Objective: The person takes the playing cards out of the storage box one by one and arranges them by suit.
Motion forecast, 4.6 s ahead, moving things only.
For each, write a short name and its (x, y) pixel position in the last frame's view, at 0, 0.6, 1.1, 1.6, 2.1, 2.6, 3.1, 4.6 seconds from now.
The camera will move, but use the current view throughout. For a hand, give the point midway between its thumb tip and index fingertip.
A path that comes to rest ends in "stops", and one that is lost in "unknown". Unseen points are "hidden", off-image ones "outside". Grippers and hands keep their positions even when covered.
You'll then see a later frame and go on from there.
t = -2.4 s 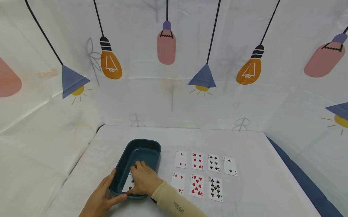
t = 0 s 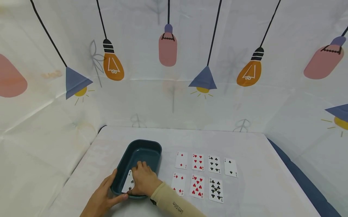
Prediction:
three of spades playing card: (132, 182) (131, 180) (130, 180) (131, 177) (135, 174) (145, 171) (156, 171) (223, 185)
right hand: (129, 186) (128, 184) (127, 183) (126, 180) (130, 177) (141, 173) (152, 173) (221, 187)

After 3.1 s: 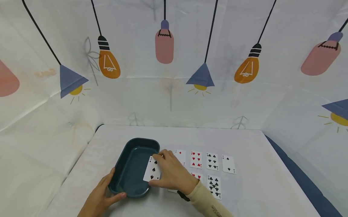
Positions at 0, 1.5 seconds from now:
three of spades playing card: (154, 169) (221, 182)
right hand: (150, 172) (219, 184)

